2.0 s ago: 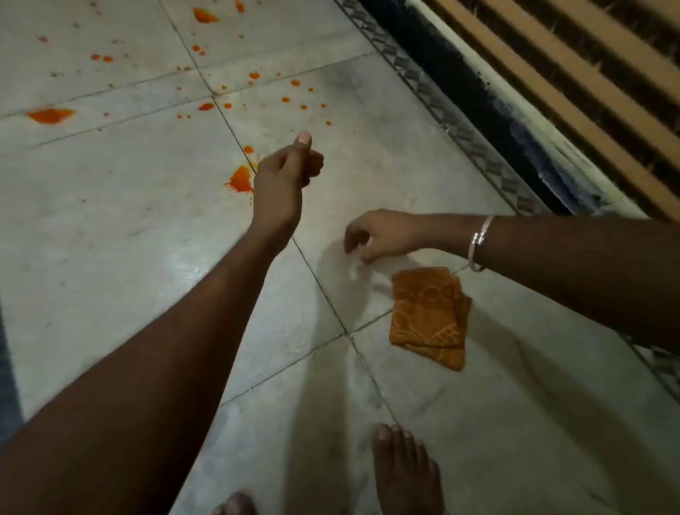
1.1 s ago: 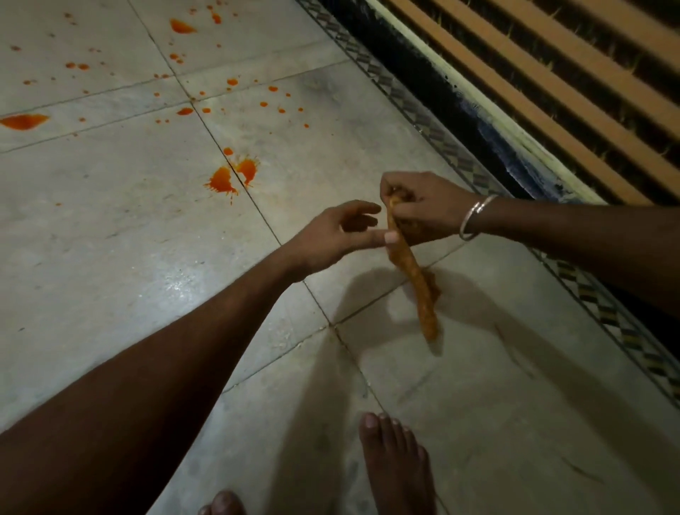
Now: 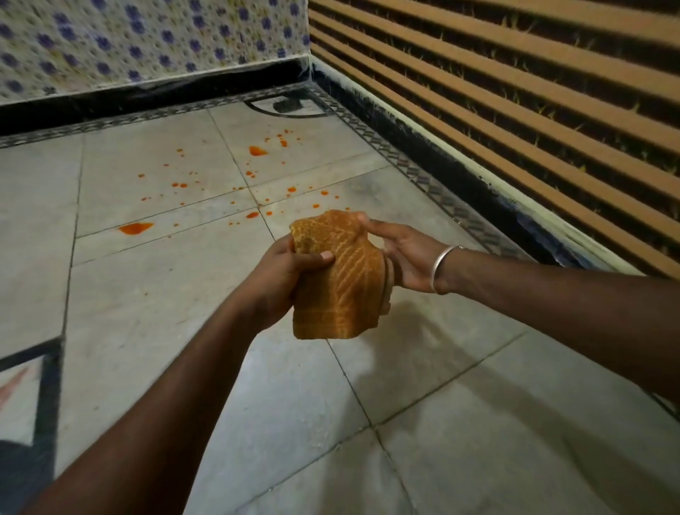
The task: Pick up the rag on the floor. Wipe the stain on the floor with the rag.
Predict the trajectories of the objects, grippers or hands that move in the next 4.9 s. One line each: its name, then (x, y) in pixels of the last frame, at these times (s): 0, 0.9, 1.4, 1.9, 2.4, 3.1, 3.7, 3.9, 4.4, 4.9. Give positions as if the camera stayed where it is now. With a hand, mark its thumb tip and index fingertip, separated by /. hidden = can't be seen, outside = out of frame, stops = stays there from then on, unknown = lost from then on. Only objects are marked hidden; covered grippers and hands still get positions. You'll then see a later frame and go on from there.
orange rag: (340, 276) (311, 305) (354, 336) (351, 415) (200, 427) (133, 463) (209, 394) (144, 401) outside (33, 503)
left hand: (330, 254)/(328, 238) (298, 291)/(285, 284) (338, 353)/(344, 347) (396, 444)/(389, 402) (251, 420)/(222, 384) (187, 436)/(142, 416) (253, 381)/(227, 351) (191, 380)/(158, 354) (192, 501)/(129, 492) (90, 455)/(43, 440)
right hand: (357, 225)/(348, 226) (327, 289)/(332, 281) (391, 356)/(380, 332) (398, 365)/(387, 329) (364, 379)/(358, 338) (341, 375)/(332, 339) (294, 383)/(284, 347) (294, 385)/(284, 348) (271, 397)/(259, 359) (223, 417)/(217, 374)

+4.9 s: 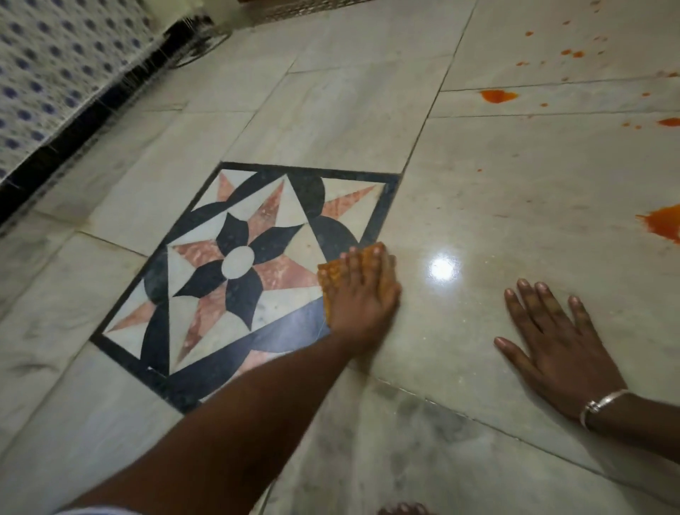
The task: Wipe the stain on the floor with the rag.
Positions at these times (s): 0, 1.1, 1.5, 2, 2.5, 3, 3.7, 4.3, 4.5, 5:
orange rag: (357, 285) (347, 261) (395, 349) outside outside outside outside outside outside outside
left hand: (392, 280)/(372, 247) (384, 252)/(356, 226) (428, 346)/(413, 316) outside outside outside outside outside outside outside
right hand: (505, 338)/(516, 293) (518, 336)/(534, 293) (529, 326)/(531, 285) outside outside outside outside outside outside outside

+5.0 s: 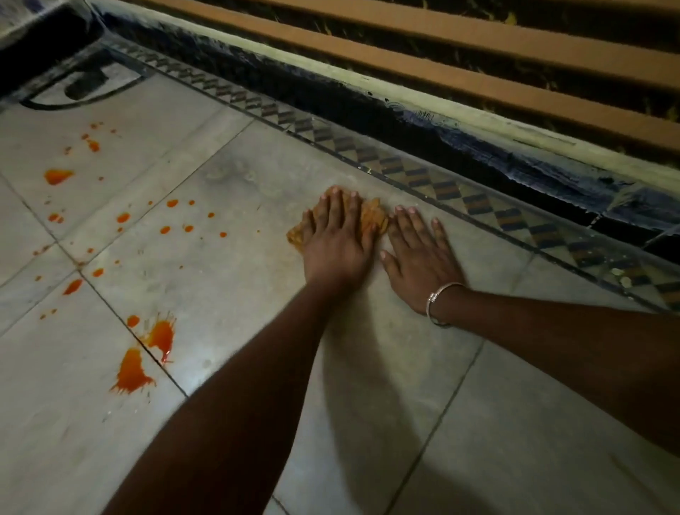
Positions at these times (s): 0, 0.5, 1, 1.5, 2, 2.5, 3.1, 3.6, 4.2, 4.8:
orange rag: (338, 226) (266, 271) (304, 247) (225, 330) (268, 341) (232, 345) (176, 318) (161, 388) (77, 455) (175, 383)
left hand: (373, 224)/(352, 192) (294, 259)/(262, 240) (334, 242)/(315, 211) (267, 316)/(229, 288) (269, 338)/(271, 332) (193, 331)/(190, 315) (203, 306)/(185, 276) (198, 354)/(156, 339) (102, 415)/(63, 410) (124, 376)/(153, 362)
right hand: (388, 250)/(396, 214) (385, 253)/(394, 216) (375, 269)/(377, 234) (373, 270)/(367, 236) (357, 297)/(344, 258) (270, 312)/(262, 273) (237, 332)/(237, 289) (245, 330)/(244, 289) (247, 330)/(247, 292) (243, 330)/(237, 287)

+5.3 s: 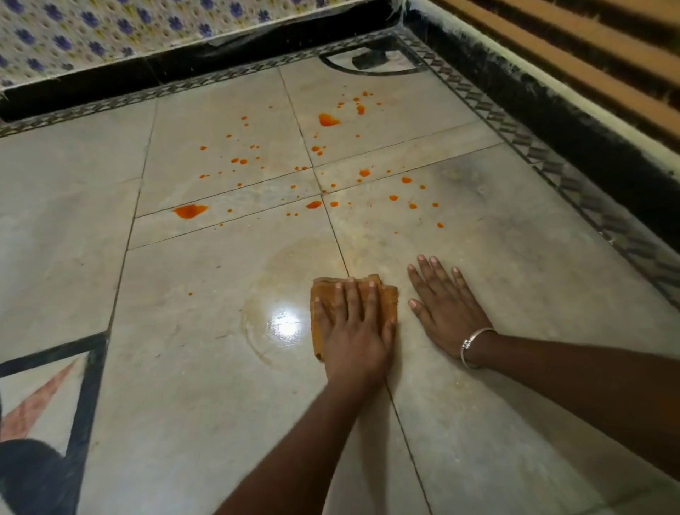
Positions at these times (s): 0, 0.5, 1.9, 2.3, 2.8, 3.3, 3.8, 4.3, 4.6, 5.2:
orange rag: (354, 316) (319, 253) (367, 406) (360, 346) (326, 242) (282, 213) (251, 245) (214, 231) (190, 199) (224, 269)
left hand: (393, 316)/(370, 279) (349, 251)/(334, 223) (390, 406)/(373, 354) (320, 320)/(350, 317) (297, 224)/(308, 218) (242, 136)/(261, 136) (215, 222)/(191, 195) (184, 234)/(178, 225) (155, 222)/(165, 214) (255, 263)/(236, 237)
right hand: (415, 299)/(414, 266) (416, 301)/(417, 268) (404, 316)/(392, 290) (379, 310)/(379, 332) (328, 202)/(339, 217) (269, 197)/(265, 181) (249, 204)/(267, 193) (229, 219)/(228, 211) (222, 203)/(217, 196) (269, 269)/(271, 240)

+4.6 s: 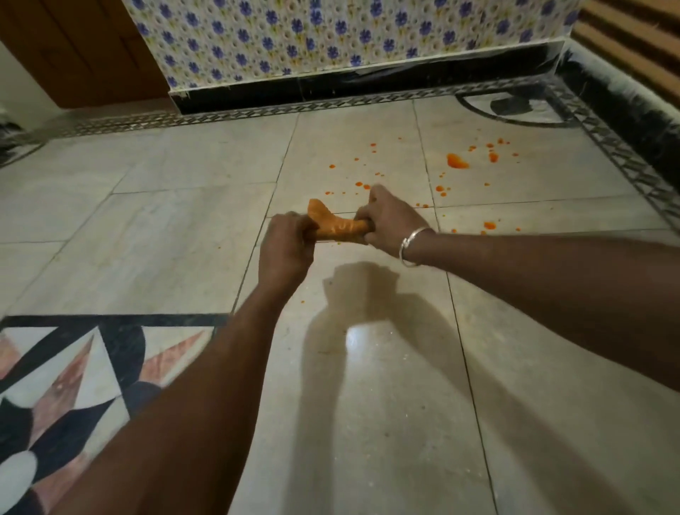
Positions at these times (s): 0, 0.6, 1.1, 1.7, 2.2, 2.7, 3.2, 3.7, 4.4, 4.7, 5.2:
orange rag: (338, 225) (338, 288) (327, 318) (304, 335) (250, 321) (306, 353) (310, 345) (245, 353) (211, 371) (278, 346) (368, 285)
left hand: (306, 239)/(314, 233) (367, 291)/(355, 262) (357, 310)/(335, 286) (339, 323)/(311, 304) (282, 319)/(250, 290) (344, 352)/(325, 344) (294, 317)/(277, 314) (222, 339)/(198, 326) (230, 358)/(194, 351) (284, 348)/(275, 347) (366, 271)/(361, 264)
right hand: (364, 235)/(360, 227) (382, 302)/(385, 272) (381, 305)/(387, 274) (380, 305)/(385, 274) (378, 304)/(385, 273) (325, 298)/(340, 294) (283, 337)/(288, 331) (264, 326)/(266, 305) (284, 333)/(277, 306) (297, 335)/(286, 318) (383, 261)/(374, 250)

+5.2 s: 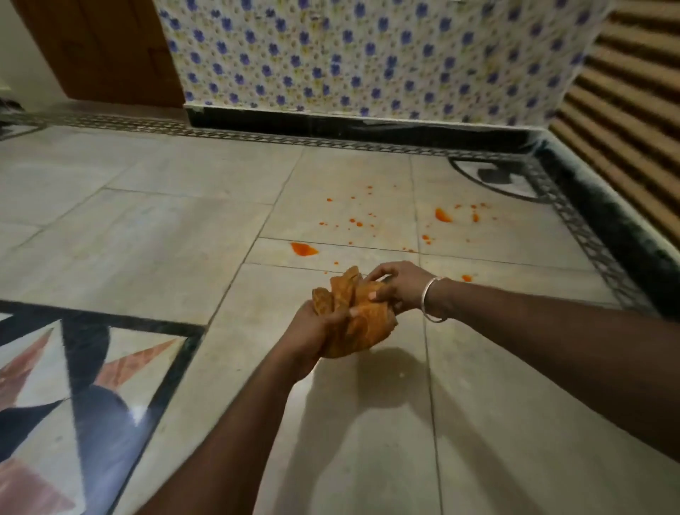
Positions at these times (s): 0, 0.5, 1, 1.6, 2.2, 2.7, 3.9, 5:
orange rag: (355, 316) (417, 250) (491, 211) (621, 272) (637, 308) (622, 321) (567, 331) (500, 333)
left hand: (356, 302)/(350, 295) (408, 210)/(422, 220) (457, 196)/(467, 202) (629, 225)/(626, 234) (633, 288)/(646, 260) (592, 294)/(603, 290) (590, 350)/(590, 325) (546, 365)/(517, 318)
right hand: (372, 295)/(365, 284) (417, 261)/(421, 210) (516, 173)/(527, 159) outside/(622, 270) (657, 302)/(665, 269) (650, 328)/(666, 312) (621, 396)/(646, 381) (619, 397)/(648, 382)

